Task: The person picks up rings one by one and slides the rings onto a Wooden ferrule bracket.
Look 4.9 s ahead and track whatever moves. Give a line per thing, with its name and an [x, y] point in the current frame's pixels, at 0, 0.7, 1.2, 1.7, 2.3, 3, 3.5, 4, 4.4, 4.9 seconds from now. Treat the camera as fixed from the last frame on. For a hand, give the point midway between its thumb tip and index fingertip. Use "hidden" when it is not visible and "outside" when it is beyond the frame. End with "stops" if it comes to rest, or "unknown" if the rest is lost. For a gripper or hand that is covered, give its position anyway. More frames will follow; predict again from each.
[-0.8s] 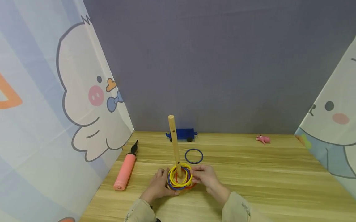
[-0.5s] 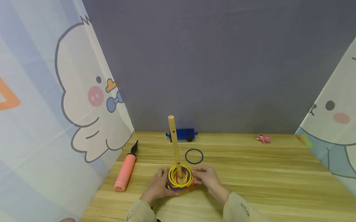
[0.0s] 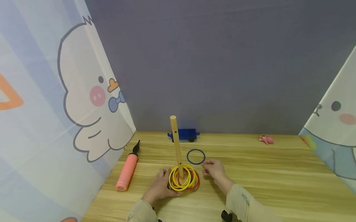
blue plastic ring: [196, 157] [196, 157] [196, 157] [196, 160] [202, 163] [209, 174] [210, 178] [204, 182] [196, 182] [190, 174]
right hand: [203, 168] [205, 165] [205, 166] [207, 167] [212, 170] [220, 178] [221, 181] [215, 183] [208, 181] [202, 172]

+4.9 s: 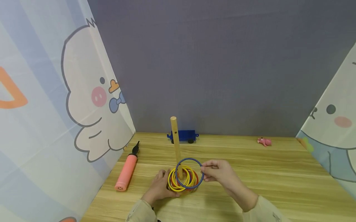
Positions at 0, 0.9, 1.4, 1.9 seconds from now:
blue plastic ring: [190, 173] [178, 144] [179, 126] hidden
right hand: [201, 172] [191, 141] [193, 124] unknown

